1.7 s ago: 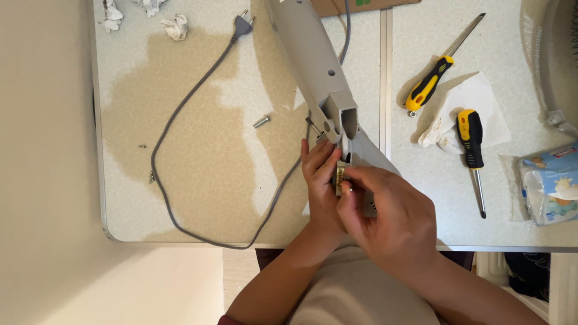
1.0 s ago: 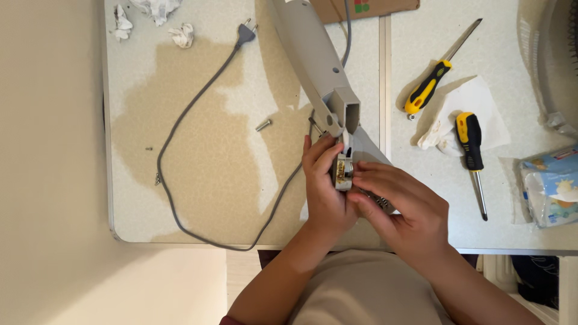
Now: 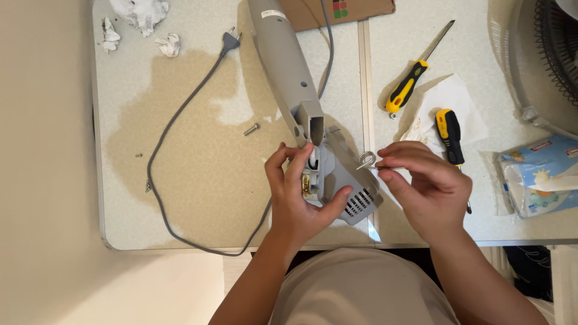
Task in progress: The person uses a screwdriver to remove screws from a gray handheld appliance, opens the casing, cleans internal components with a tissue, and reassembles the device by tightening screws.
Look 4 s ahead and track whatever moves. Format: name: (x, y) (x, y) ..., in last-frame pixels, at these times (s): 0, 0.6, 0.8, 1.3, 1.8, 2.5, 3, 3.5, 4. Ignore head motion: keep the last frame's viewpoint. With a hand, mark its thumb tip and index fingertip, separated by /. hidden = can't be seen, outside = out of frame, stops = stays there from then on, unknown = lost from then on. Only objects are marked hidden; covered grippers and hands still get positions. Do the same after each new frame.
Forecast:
gray fan stand with motor housing: (301, 101) (323, 98) stops
small metal torsion spring: (368, 161) (360, 172) (364, 172) (362, 169) (363, 166) (362, 165) (361, 165) (364, 160) (358, 162)
stained white tissue: (443, 113) (443, 113) (443, 113) (443, 113) (429, 117) (392, 185) (379, 174) (415, 156) (379, 172)
left hand: (347, 189)/(307, 146) (360, 176)/(351, 168) (358, 171)/(353, 164) (354, 167)/(352, 163) (354, 164)/(350, 160) (356, 163)/(358, 158) (358, 163)/(359, 158) (357, 159)/(354, 156) (364, 166)/(357, 158)
right hand: (379, 176)/(386, 162) (371, 178)/(371, 149) (376, 183)/(384, 137) (471, 113)/(473, 102) (440, 95)/(448, 91) (410, 171)/(413, 155) (392, 162)/(390, 146) (440, 144)/(432, 130) (387, 160)/(385, 144)

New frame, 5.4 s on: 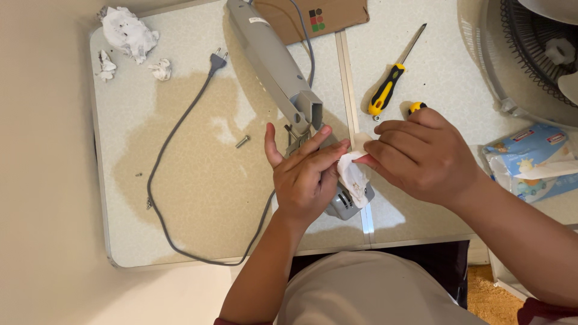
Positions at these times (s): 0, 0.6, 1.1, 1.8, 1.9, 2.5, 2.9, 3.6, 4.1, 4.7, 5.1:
stained white tissue: (353, 177) (360, 175) (357, 172) (356, 173) (356, 174) (360, 171) (359, 173) (356, 174) (353, 172) (380, 160) (390, 134)
left hand: (341, 150)/(338, 155) (343, 155)/(348, 145) (343, 151)/(347, 145) (342, 148)/(346, 146) (344, 148)/(346, 145) (352, 156)/(354, 134) (346, 154)/(346, 147) (348, 152)/(346, 143) (345, 153)/(342, 145) (345, 158)/(344, 149) (346, 157)/(345, 149)
right hand: (361, 157)/(373, 147) (366, 157)/(369, 143) (361, 154)/(373, 145) (362, 151)/(385, 154) (362, 152)/(385, 156) (373, 160)/(371, 145) (366, 158)/(378, 152) (361, 158)/(374, 158) (359, 160)/(371, 154) (396, 149)/(390, 135) (412, 143)/(404, 125)

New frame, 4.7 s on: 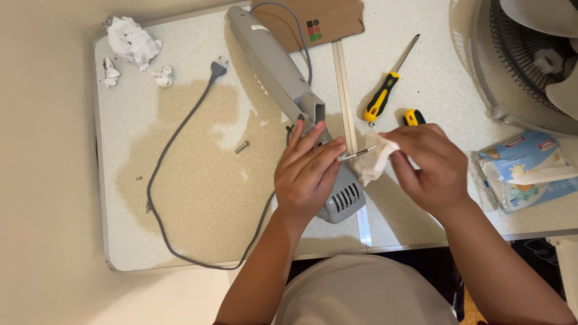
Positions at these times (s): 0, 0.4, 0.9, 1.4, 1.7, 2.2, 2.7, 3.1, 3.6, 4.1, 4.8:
small metal torsion spring: (350, 155) (351, 155) (349, 159) (349, 160) (349, 160) (348, 157) (347, 156) (349, 157) (348, 153) (334, 163) (329, 165)
stained white tissue: (376, 158) (384, 133) hidden hidden hidden (390, 138) (390, 134) stops
left hand: (342, 156)/(341, 147) (343, 155)/(341, 147) (344, 161)/(341, 151) (343, 161)/(339, 154) (343, 161)/(338, 154) (343, 160)/(338, 152) (343, 161)/(336, 152) (341, 161)/(339, 151) (339, 170)/(320, 139) (332, 178)/(314, 140) (326, 178)/(316, 141)
right hand: (391, 147)/(385, 133) (406, 141)/(398, 124) (414, 153)/(406, 104) (409, 144)/(401, 117) (392, 160)/(377, 124) (396, 147)/(386, 126) (385, 175)/(380, 132) (349, 171)/(345, 150) (350, 167)/(351, 147) (339, 178)/(338, 154) (338, 172)/(337, 158)

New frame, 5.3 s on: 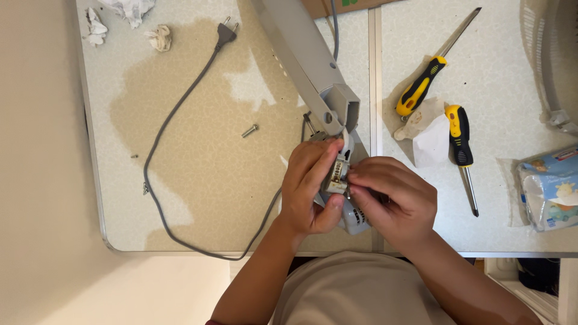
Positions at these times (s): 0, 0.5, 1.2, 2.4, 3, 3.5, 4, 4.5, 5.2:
gray fan stand with motor housing: (328, 88) (327, 91) (330, 98) (324, 103) (322, 98) (317, 95) (320, 97) (318, 100) (324, 97)
small metal torsion spring: (346, 174) (341, 174) (337, 176) (330, 178) hidden hidden hidden hidden hidden
left hand: (345, 196)/(337, 146) (347, 190)/(338, 150) (347, 189)/(335, 156) (338, 196)/(303, 153) (341, 193)/(310, 164) (337, 188)/(303, 158) (337, 187)/(308, 161) stops
right hand: (350, 186)/(355, 173) (349, 190)/(357, 163) (345, 186)/(345, 162) (336, 186)/(336, 164) (336, 197)/(340, 166) (396, 139)/(406, 108) (403, 164)/(389, 154) (362, 179)/(334, 180) (443, 126)/(439, 102)

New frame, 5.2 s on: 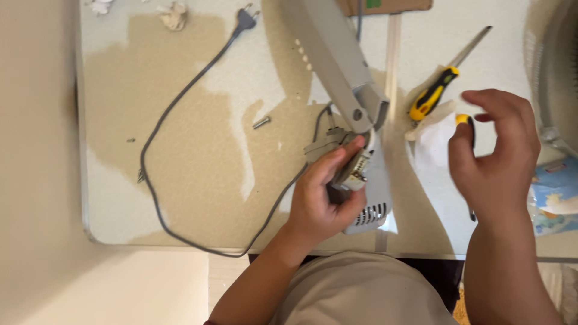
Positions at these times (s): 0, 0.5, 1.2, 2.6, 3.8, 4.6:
gray fan stand with motor housing: (356, 88) (359, 91) (360, 88) (361, 96) (363, 98) (361, 101)
stained white tissue: (434, 135) (435, 137) (370, 167) (407, 182) (458, 157) (390, 167)
left hand: (359, 183)/(340, 150) (360, 183)/(342, 151) (363, 186)/(334, 142) (367, 178)/(340, 142) (348, 180)/(351, 141) (346, 177)/(342, 140)
right hand: (465, 126)/(466, 102) (440, 138)/(444, 126) (394, 176)/(364, 172) (405, 180)/(388, 159) (425, 147)/(420, 133) (358, 176)/(358, 146)

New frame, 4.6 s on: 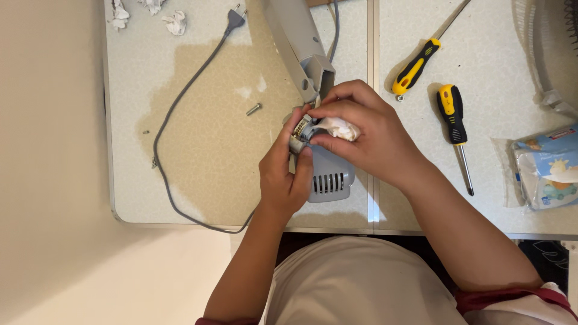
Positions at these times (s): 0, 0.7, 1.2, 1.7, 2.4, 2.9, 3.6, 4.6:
stained white tissue: (340, 129) (364, 121) (381, 134) (399, 147) stops
Phillips screwdriver with black handle and yellow cap: (457, 132) (457, 132) (457, 132) (475, 114) (436, 168) (429, 172) (428, 154) (403, 148)
left hand: (306, 146)/(296, 108) (304, 149)/(291, 112) (310, 144)/(291, 107) (312, 146)/(302, 105) (286, 152)/(310, 115) (287, 146)/(310, 115) (285, 142)/(307, 111) (288, 141)/(309, 108)
right hand: (316, 144)/(311, 113) (343, 119)/(344, 86) (391, 120)/(399, 98) (458, 113)/(492, 83) (577, 186)/(533, 189) outside/(532, 198) (576, 154)/(519, 173) (537, 133)/(491, 161)

